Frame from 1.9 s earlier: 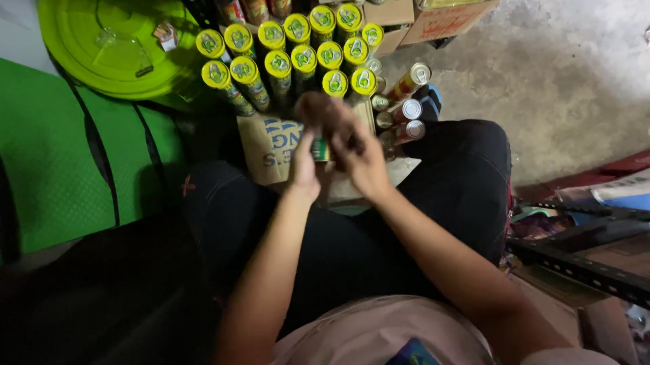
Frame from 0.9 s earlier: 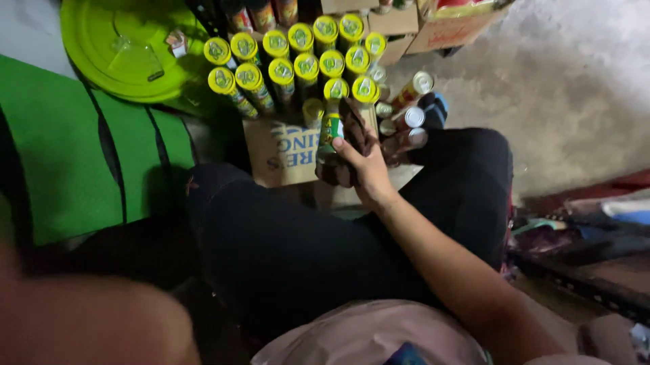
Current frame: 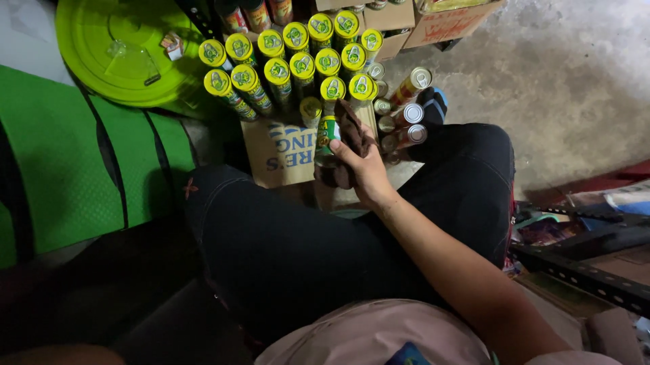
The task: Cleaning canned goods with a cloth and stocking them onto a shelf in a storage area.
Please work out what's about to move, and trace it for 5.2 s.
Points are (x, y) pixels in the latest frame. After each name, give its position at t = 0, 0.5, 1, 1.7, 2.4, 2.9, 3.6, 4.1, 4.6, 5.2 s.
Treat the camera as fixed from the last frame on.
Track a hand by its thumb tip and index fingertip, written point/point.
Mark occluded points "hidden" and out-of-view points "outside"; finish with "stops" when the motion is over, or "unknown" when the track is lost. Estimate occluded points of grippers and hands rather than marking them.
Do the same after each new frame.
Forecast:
brown cleaning cloth: (347, 142) (351, 145) (353, 127) (319, 125) (319, 118) (318, 136) (357, 100) (357, 120) (333, 138) (361, 104)
green sardine can with yellow lid: (327, 136) (334, 136) (334, 131) (319, 116) (324, 116) (328, 116) (345, 133) (335, 122) (340, 120) (342, 142)
left hand: (136, 117)/(124, 67) (122, 105)/(107, 56) (328, 113)/(327, 103) (299, 116)/(320, 103) (309, 121)/(329, 112) (327, 130)/(334, 112) (324, 116)/(341, 108) (318, 108)/(344, 100) (311, 120)/(335, 117) (323, 120)/(339, 110)
right hand: (332, 144)/(343, 110) (340, 143)/(350, 115) (340, 142)/(351, 107) (312, 150)/(303, 128) (345, 143)/(327, 113) (345, 155)/(327, 139) (367, 124)/(358, 115) (361, 124)/(367, 110) (329, 161)/(352, 158) (344, 129)/(360, 121)

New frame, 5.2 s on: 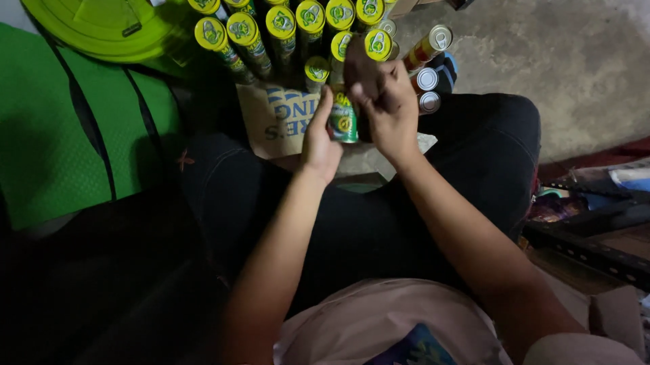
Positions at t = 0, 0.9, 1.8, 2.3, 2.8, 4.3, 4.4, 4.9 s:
brown cleaning cloth: (364, 73) (363, 80) (365, 87) (419, 67) (539, 87) (446, 114) (457, 104) (406, 108)
green sardine can with yellow lid: (343, 117) (340, 118) (340, 122) (383, 95) (455, 100) (347, 57) (340, 57) (331, 83)
left hand: (323, 93)/(341, 82) (316, 95)/(340, 90) (313, 96)/(343, 95) (367, 53)/(402, 52) (454, 57)/(480, 75) (297, 30)/outside (286, 26)/outside (315, 58)/(350, 38)
right hand: (346, 101)/(363, 91) (347, 101)/(366, 94) (354, 101)/(366, 91) (400, 88)/(418, 77) (518, 99)/(543, 77) (417, 112)/(448, 116) (424, 99)/(444, 98) (386, 97)/(399, 92)

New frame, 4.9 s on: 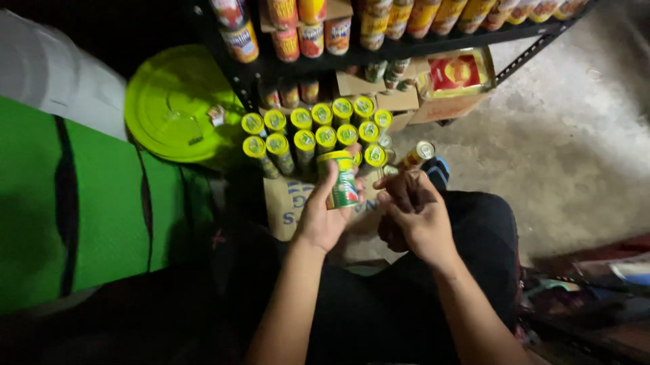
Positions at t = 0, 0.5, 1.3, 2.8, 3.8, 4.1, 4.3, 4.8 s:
brown cleaning cloth: (400, 205) (387, 208) outside (429, 235) (416, 227) (403, 223) (409, 221) (417, 226)
green sardine can with yellow lid: (339, 179) (354, 181) outside outside stops
green sardine can with yellow lid: (355, 176) (355, 176) (355, 176) (367, 180) (377, 189) (359, 203) (368, 216) (380, 222)
left hand: (327, 164)/(355, 149) (328, 173)/(344, 161) outside (376, 194)/(366, 173) (378, 198)/(356, 180) (355, 205)/(333, 185) (357, 201)/(355, 188) (376, 204)/(383, 197)
right hand: (383, 195)/(395, 192) (361, 207)/(363, 188) outside (455, 213)/(436, 210) (432, 210)/(412, 211) (419, 212)/(402, 211) (425, 211)/(408, 209) (427, 213)/(414, 211)

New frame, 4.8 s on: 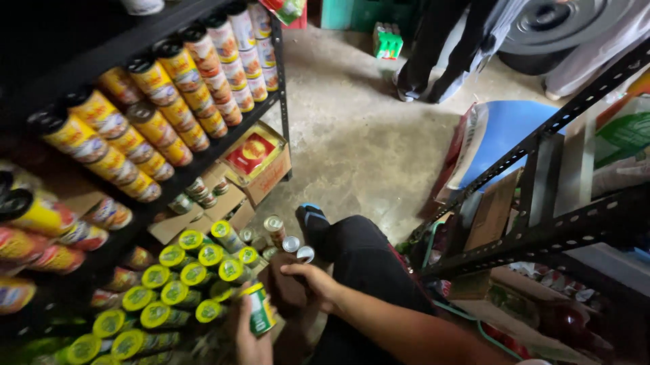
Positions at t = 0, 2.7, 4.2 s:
brown cleaning cloth: (287, 284) outside (170, 325)
left hand: (243, 299)/(249, 283) outside/(175, 341) (166, 326)/(198, 297)
right hand: (284, 269)/(278, 274) outside (196, 337)/(176, 325)

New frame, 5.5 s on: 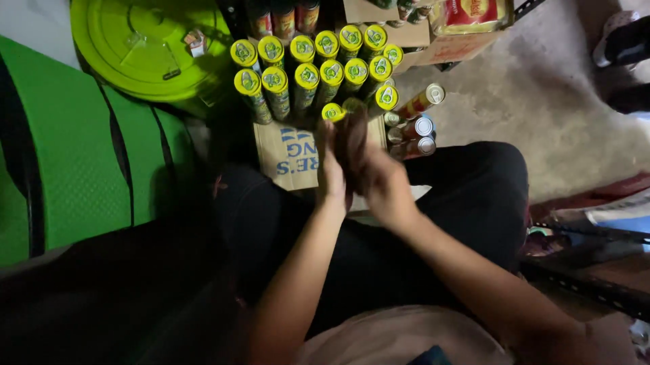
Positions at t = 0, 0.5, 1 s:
right hand: (366, 166)/(354, 151) (361, 151)/(353, 138) (359, 145)/(357, 133)

